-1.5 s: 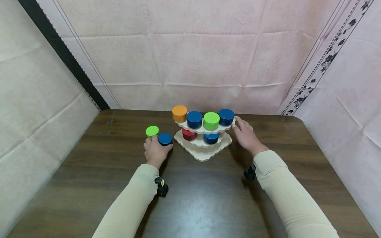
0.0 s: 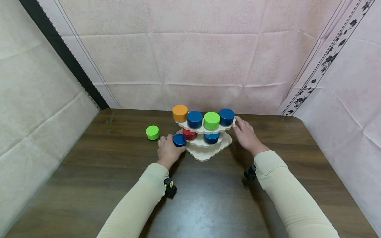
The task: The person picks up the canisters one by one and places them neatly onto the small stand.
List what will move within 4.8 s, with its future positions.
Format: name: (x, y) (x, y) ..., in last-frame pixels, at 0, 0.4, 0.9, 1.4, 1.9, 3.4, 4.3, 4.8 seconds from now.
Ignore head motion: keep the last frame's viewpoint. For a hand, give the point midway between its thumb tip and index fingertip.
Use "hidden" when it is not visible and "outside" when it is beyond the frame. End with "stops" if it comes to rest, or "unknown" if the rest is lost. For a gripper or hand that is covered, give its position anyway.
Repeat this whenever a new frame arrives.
left hand: (178, 142) (182, 141) (183, 140) (184, 139) (182, 141) (152, 131) stops

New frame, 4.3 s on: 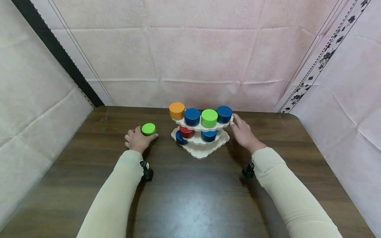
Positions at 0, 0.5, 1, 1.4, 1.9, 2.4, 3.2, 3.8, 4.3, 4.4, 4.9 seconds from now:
green round canister: (149, 130) (149, 130) (149, 129) (150, 126) (153, 127) (156, 132) (174, 144) (187, 151) (191, 152) (192, 152) (197, 150)
left hand: (147, 131) (148, 131) (148, 130) (149, 127) (152, 128) (156, 133) (173, 145) (186, 152) (190, 153) (191, 152) (196, 151)

